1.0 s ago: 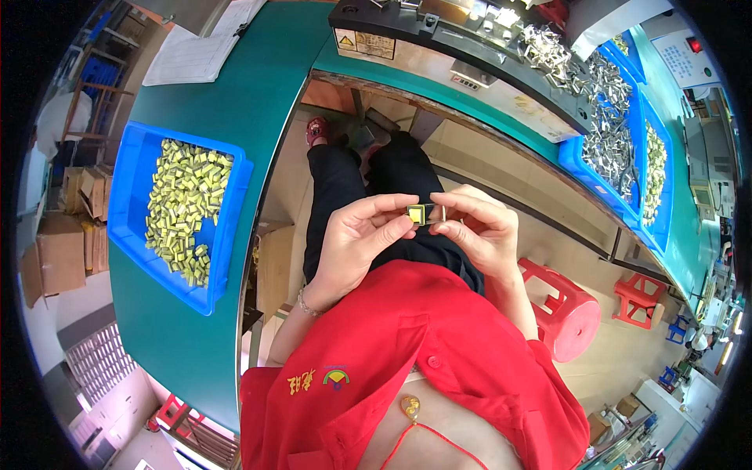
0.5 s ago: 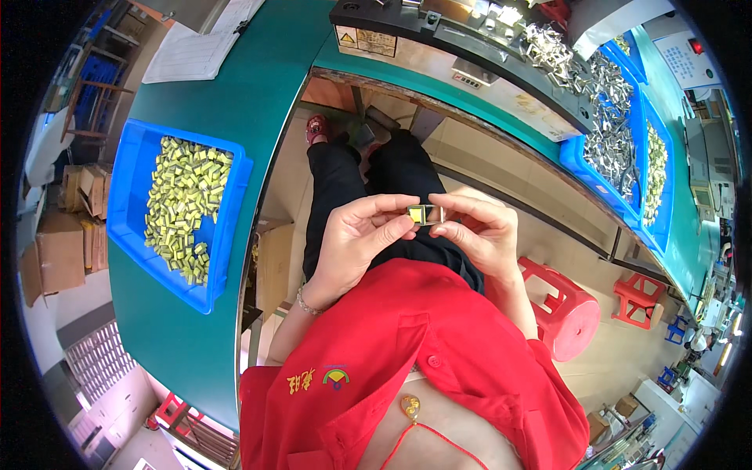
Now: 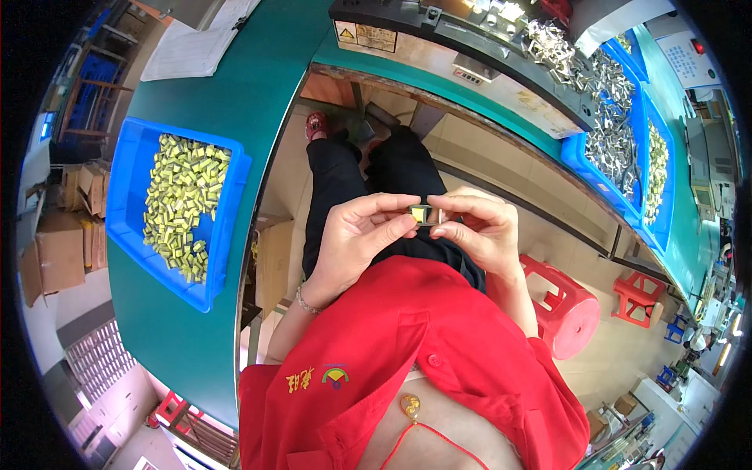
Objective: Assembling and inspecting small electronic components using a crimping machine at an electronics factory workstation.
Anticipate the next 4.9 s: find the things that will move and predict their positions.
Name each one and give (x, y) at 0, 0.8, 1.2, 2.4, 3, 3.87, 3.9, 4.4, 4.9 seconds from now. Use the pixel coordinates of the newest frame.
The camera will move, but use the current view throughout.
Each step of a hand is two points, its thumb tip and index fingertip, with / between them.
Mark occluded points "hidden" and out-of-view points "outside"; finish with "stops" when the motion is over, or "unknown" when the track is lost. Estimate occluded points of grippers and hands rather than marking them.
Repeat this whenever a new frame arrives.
small yellow-green component: (418, 214) (421, 225) (416, 220) (416, 223) (394, 217) (392, 184) (392, 186) hidden hidden
small metal clip: (436, 215) (427, 219) (419, 213) hidden hidden hidden hidden hidden hidden
left hand: (407, 221)/(415, 198) (419, 230)/(421, 209) (416, 230)/(421, 207) (412, 235)/(420, 213) (396, 228)/(398, 209) (386, 201)/(387, 169) (385, 202)/(387, 170) (201, 222)/(186, 206) (204, 241)/(192, 228)
right hand: (434, 229)/(431, 201) (439, 223)/(417, 212) (432, 219)/(422, 207) (426, 230)/(425, 221) (509, 44)/(528, 26) (398, 202)/(394, 172) (398, 201)/(394, 174) (516, 38)/(518, 30) (513, 28)/(514, 25)

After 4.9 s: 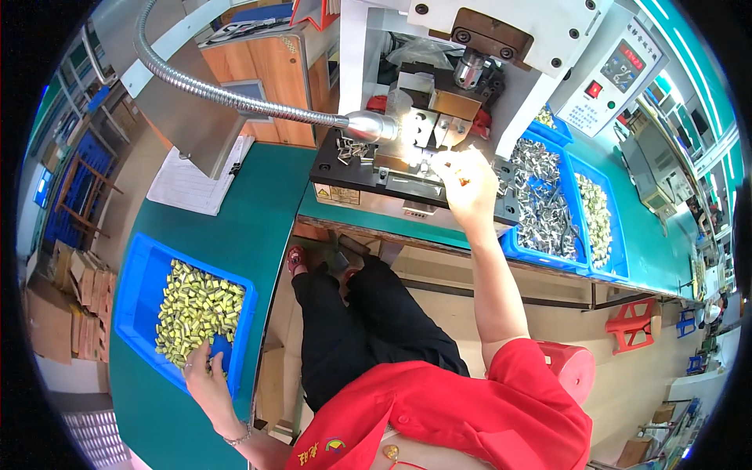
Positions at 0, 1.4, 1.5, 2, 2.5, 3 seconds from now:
small yellow-green component: (463, 181) (510, 234) (527, 222) (529, 194) (461, 264) hidden
left hand: (216, 357)/(205, 345) (218, 354)/(209, 347) (217, 353)/(209, 346) (217, 359)/(209, 348) (205, 362)/(199, 351) (200, 346)/(193, 334)
right hand: (441, 166)/(441, 163) (492, 218)/(494, 216) (510, 206)/(512, 202) (509, 189)/(513, 187) (471, 261)/(455, 252) (436, 310)/(410, 288)

